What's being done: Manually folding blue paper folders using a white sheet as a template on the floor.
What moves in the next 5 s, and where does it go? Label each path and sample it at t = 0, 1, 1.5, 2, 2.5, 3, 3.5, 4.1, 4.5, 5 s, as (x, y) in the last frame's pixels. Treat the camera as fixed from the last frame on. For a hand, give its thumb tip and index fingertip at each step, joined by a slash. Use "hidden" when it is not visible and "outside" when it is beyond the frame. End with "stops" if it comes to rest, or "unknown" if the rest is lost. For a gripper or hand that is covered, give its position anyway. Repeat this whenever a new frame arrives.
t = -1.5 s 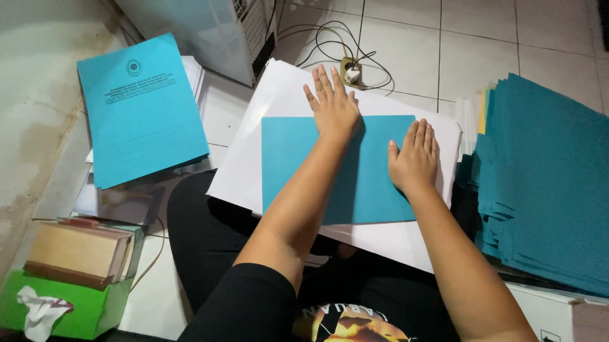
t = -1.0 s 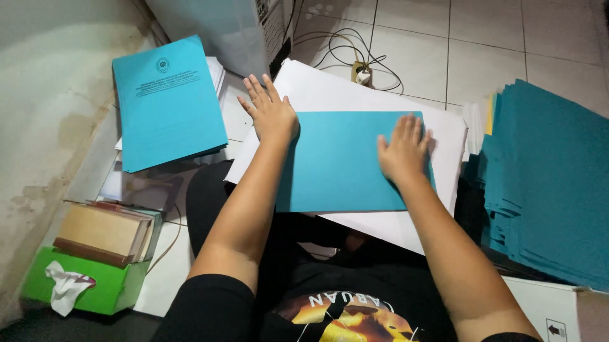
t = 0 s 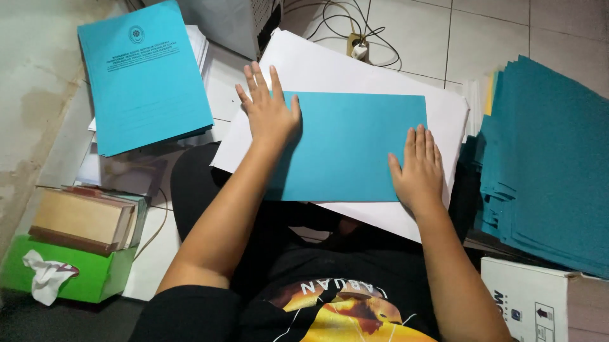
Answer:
blue paper folder: (344, 147) (365, 136) (403, 71) (309, 48) (154, 69) (154, 77) (167, 77) stops
left hand: (295, 98)/(269, 69) (299, 177)/(311, 167) (260, 173)/(273, 156) (269, 157)/(272, 150) (178, 117)/(174, 127) (173, 119)/(167, 129) (251, 146)/(240, 133) (255, 154)/(235, 144) (405, 165)/(414, 156) (419, 168)/(430, 161)
right hand: (392, 156)/(415, 131) (504, 161)/(472, 145) (417, 166)/(422, 151) (351, 142)/(342, 129) (332, 170)/(329, 162) (334, 171)/(331, 163) (336, 219)/(333, 178) (372, 219)/(358, 179) (395, 205)/(391, 188) (488, 167)/(512, 168)

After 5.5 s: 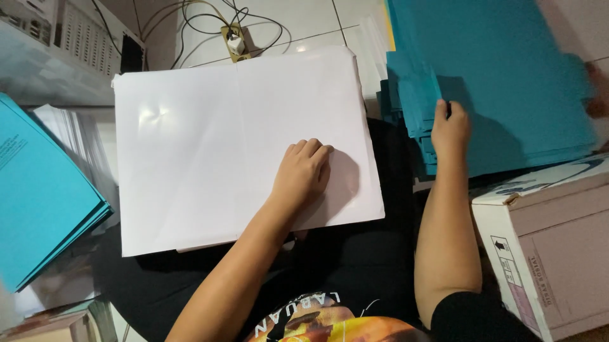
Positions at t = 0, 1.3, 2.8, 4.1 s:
blue paper folder: (495, 76) (238, 131) (208, 152) (213, 148)
left hand: (324, 163)/(331, 152) (324, 292)/(318, 287) (252, 194)/(242, 164) (274, 210)/(282, 182)
right hand: (443, 102)/(450, 105) (300, 206)/(297, 196) (265, 187)/(257, 155) (352, 152)/(336, 137)

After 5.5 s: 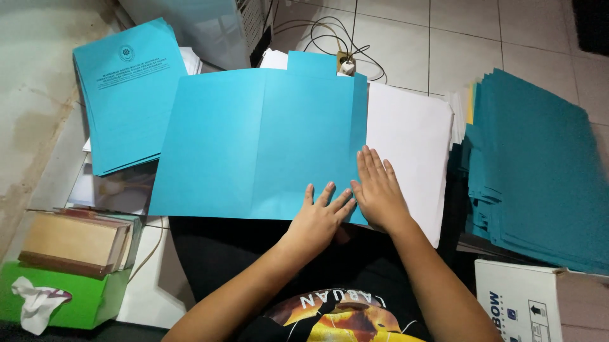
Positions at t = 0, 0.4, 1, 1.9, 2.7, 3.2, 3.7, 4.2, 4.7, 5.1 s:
blue paper folder: (262, 144) (261, 144) (262, 148) (259, 149) (259, 150) (266, 145) (380, 182) (342, 163) stops
left hand: (333, 229)/(354, 199) (320, 244)/(349, 209) (322, 245)/(348, 215) (319, 247)/(347, 216) (314, 250)/(347, 218) (334, 207)/(358, 190) (339, 245)/(366, 237) (269, 138)/(252, 111) (315, 169)/(292, 135) (325, 165)/(305, 135)
right hand: (351, 181)/(359, 154) (351, 169)/(360, 143) (354, 134)/(365, 113) (352, 118)/(364, 100) (354, 117)/(365, 98) (413, 125)/(415, 108) (456, 141)/(455, 141) (401, 149)/(419, 139) (395, 151)/(417, 132) (360, 162)/(369, 141)

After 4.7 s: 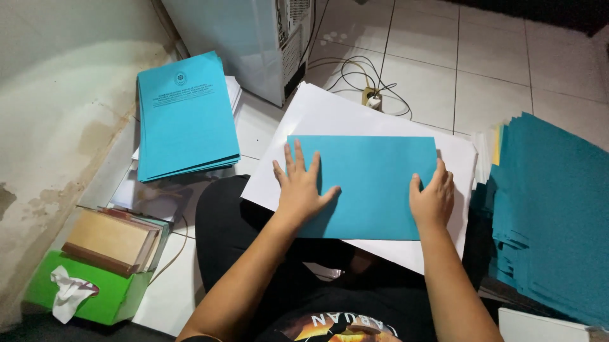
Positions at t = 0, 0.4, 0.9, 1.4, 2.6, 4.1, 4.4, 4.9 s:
left hand: (337, 189)/(317, 156) (347, 186)/(330, 157) (329, 164)/(325, 142) (330, 163)/(311, 141) (327, 161)/(308, 140) (310, 206)/(300, 180) (315, 179)/(298, 154) (334, 160)/(330, 138)
right hand: (416, 177)/(439, 161) (381, 186)/(390, 166) (335, 172)/(332, 149) (394, 153)/(421, 141) (401, 201)/(423, 180) (395, 157)/(421, 143) (394, 159)/(420, 145) (338, 166)/(343, 142)

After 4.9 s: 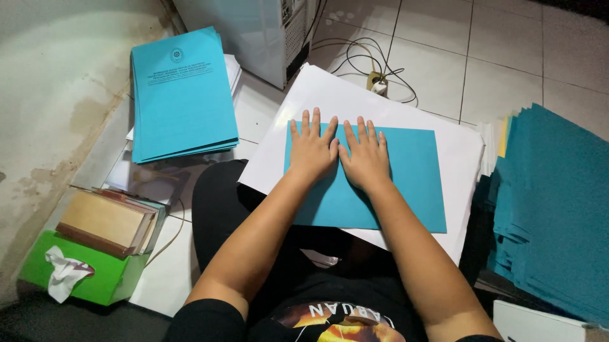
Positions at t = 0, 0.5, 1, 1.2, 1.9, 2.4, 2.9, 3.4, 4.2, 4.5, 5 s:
left hand: (337, 142)/(334, 119) (321, 136)/(309, 114) (320, 142)/(309, 118) (319, 141)/(310, 118) (312, 192)/(297, 166) (321, 137)/(300, 117) (325, 138)/(308, 117) (326, 138)/(311, 118) (344, 141)/(324, 120) (338, 161)/(314, 133) (301, 215)/(318, 189)
right hand: (340, 148)/(348, 124) (412, 167)/(437, 151) (324, 165)/(329, 136) (348, 140)/(357, 117) (405, 180)/(430, 163) (400, 178)/(427, 161) (331, 146)/(338, 121) (407, 145)/(430, 130) (399, 172)/(423, 154) (396, 175)/(416, 154) (421, 166)/(422, 153)

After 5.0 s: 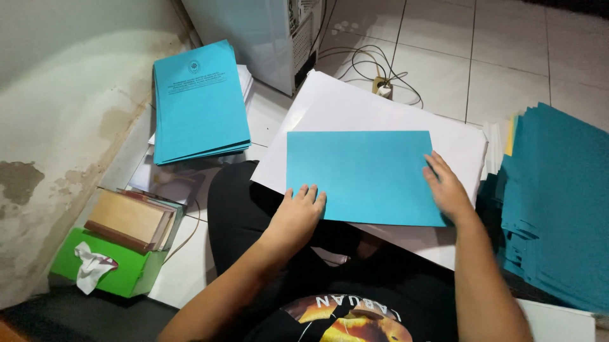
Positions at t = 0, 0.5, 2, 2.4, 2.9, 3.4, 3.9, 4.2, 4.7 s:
blue paper folder: (364, 178) (433, 98) (199, 102) (197, 99) (210, 117) stops
left hand: (308, 216)/(324, 191) (331, 204)/(344, 194) (214, 143)/(208, 147) (209, 136)/(209, 149) (265, 152)/(273, 163) (389, 188)/(401, 175) (384, 185)/(391, 180) stops
right hand: (424, 169)/(425, 157) (427, 181)/(433, 161) (347, 181)/(345, 176) (346, 182)/(345, 175) (349, 177)/(347, 172) (445, 183)/(437, 178) (504, 209)/(523, 210) (511, 211)/(519, 214) (505, 215)/(517, 213)

